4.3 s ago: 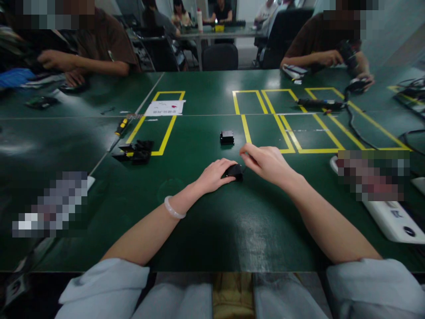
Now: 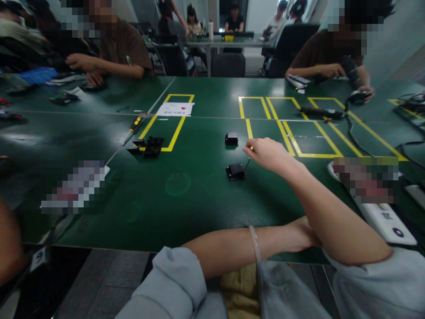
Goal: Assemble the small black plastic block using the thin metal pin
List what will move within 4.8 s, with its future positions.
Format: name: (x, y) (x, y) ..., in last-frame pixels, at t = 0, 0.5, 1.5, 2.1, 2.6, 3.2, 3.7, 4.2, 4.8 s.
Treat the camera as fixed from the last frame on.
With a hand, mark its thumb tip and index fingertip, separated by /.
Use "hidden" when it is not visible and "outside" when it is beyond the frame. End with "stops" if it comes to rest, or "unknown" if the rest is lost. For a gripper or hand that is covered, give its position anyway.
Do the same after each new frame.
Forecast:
left hand: (342, 234)/(338, 235) (315, 232)/(323, 221) (237, 176)/(235, 163) stops
right hand: (246, 149)/(249, 152) (252, 149)/(251, 152) (257, 150)/(254, 153) (252, 153)/(250, 152) (251, 149)/(251, 150) (253, 147)/(248, 146) (247, 151)/(247, 151) stops

